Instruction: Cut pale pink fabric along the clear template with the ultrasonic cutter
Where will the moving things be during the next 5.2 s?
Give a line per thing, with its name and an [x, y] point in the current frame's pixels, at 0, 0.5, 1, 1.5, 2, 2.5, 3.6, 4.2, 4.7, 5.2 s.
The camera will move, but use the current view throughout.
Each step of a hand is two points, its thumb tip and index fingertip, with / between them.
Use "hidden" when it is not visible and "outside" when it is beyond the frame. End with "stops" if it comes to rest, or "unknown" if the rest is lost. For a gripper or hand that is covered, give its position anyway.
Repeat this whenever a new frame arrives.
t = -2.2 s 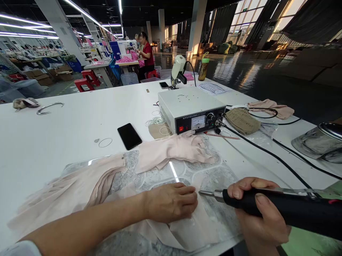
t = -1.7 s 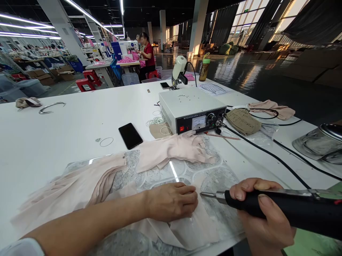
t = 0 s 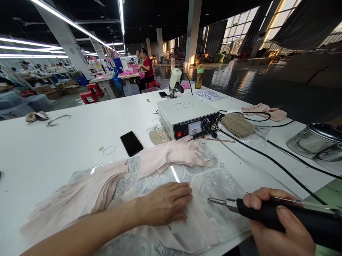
black handheld ultrasonic cutter: [281, 217] [292, 228] [254, 220] stops
pale pink fabric piece: [193, 222] [195, 223] outside [124, 217] [116, 227] [119, 226] [117, 236] [125, 235] [141, 247] [156, 226]
left hand: [189, 218]/[192, 201] [180, 210]/[182, 211] outside [107, 206]/[112, 206] [90, 242]/[95, 245] [93, 250]/[102, 244] outside/[151, 230] outside [132, 229]/[132, 234] [142, 221]/[148, 209]
right hand: [274, 204]/[273, 199] [279, 216]/[278, 194] outside/[189, 212] [147, 209]/[145, 207] [144, 231]/[133, 237] [150, 236]/[136, 237] outside/[151, 237] [181, 244]/[172, 240] [189, 215]/[185, 213] [183, 200]/[178, 198]

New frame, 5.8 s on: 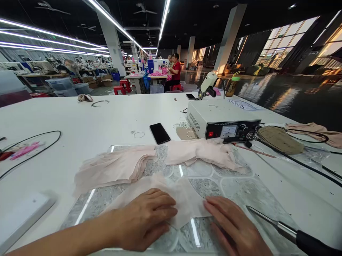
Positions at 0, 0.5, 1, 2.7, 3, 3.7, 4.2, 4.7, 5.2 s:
pale pink fabric piece: [179, 201] [179, 203] [184, 199] [199, 212] [189, 217] [165, 229] [188, 213] [216, 209] [216, 209]
pale pink fabric piece: [145, 192] [145, 192] [145, 192] [141, 197] [136, 199] [148, 198] [149, 196] [155, 204] [131, 229]
left hand: [168, 227]/[180, 218] [182, 230]/[191, 197] [193, 226]/[200, 194] [153, 227]/[162, 224] [154, 228]/[161, 213] [140, 211]/[144, 213] [138, 210]/[141, 207] [131, 204]/[135, 204] [133, 209]/[135, 204]
right hand: [217, 222]/[204, 206] [206, 227]/[199, 203] [209, 227]/[203, 203] [239, 228]/[235, 224] unknown

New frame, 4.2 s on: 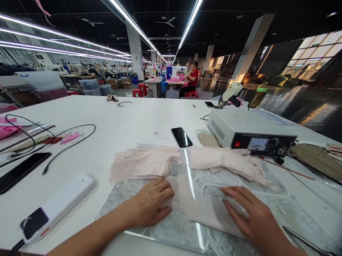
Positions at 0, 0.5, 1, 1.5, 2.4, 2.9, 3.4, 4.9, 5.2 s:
pale pink fabric piece: [222, 215] [255, 216] [255, 216] [255, 216] [255, 216] hidden hidden [272, 227] [261, 213]
pale pink fabric piece: [174, 193] [180, 202] [160, 221] [184, 220] [185, 213] [180, 207] [176, 202] [178, 218] [178, 218]
left hand: [168, 203]/[170, 201] [163, 196]/[166, 197] [175, 199]/[170, 196] [176, 199]/[173, 198] [168, 194]/[166, 197] [173, 204]/[169, 204] [170, 192]/[171, 194] [230, 201]/[230, 207] [242, 188]/[245, 193]
right hand: [226, 202]/[218, 192] [204, 207]/[198, 186] [182, 207]/[178, 187] [212, 185]/[206, 180] [220, 211]/[209, 198] unknown

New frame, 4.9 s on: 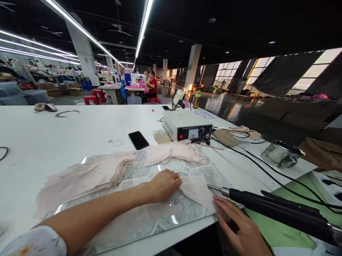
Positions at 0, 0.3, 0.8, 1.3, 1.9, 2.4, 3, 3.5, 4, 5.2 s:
pale pink fabric piece: [197, 191] [187, 183] [155, 185] [140, 176] [123, 212] [123, 193] [130, 206] [128, 207] [124, 201] [154, 154]
pale pink fabric piece: [136, 219] [136, 219] [136, 219] [136, 219] [136, 219] [136, 219] [134, 216] [133, 213] [134, 201] [158, 157]
left hand: [176, 185]/[176, 190] [177, 171]/[180, 174] [150, 167]/[152, 171] [117, 174]/[120, 181] [108, 219]/[110, 228] [103, 208]/[112, 211] [113, 244]/[131, 220] [106, 235]/[119, 227] [93, 193]/[105, 191] [120, 163]/[125, 163]
right hand: [217, 214]/[213, 200] [203, 196]/[197, 191] [171, 184]/[173, 196] [170, 177]/[161, 173] [154, 232]/[145, 224] [162, 187]/[150, 191] [167, 225]/[153, 214] [172, 214]/[160, 210] [157, 169]/[159, 170] [180, 157]/[180, 153]

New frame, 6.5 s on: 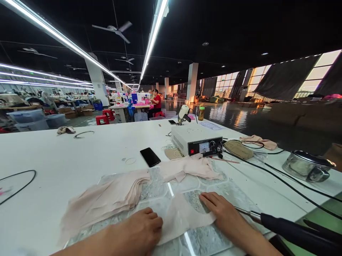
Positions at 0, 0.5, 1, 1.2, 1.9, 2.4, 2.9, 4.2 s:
black handheld ultrasonic cutter: [297, 231] [297, 231] [307, 246] [313, 254] [301, 241] [297, 237] [296, 231] [294, 232]
pale pink fabric piece: [182, 217] [172, 227] [181, 215] [183, 216] [178, 223] [178, 223] [177, 224] [175, 226]
left hand: [153, 248]/[152, 249] [199, 226]/[204, 229] [204, 227]/[212, 225] [203, 227]/[213, 226] [204, 227]/[213, 227] [203, 227]/[212, 228] stops
right hand: [217, 207]/[199, 197] [257, 240]/[251, 229] unknown

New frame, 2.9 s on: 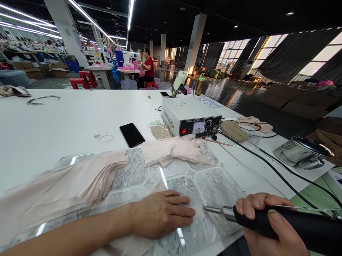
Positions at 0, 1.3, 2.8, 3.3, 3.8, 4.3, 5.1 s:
pale pink fabric piece: [152, 222] [150, 223] [149, 227] [149, 228] [147, 227] [150, 227] [156, 221]
left hand: [184, 227]/[194, 225] [182, 227]/[191, 223] [179, 228]/[188, 227] [178, 229]/[188, 228] [180, 228]/[189, 227] [177, 223]/[183, 218] [180, 224]/[199, 210]
right hand: [266, 206]/[269, 208] [258, 207]/[260, 209] [248, 206]/[250, 210] [246, 209]/[249, 215] [255, 210]/[258, 213] [253, 203]/[253, 203] [256, 197]/[257, 196]

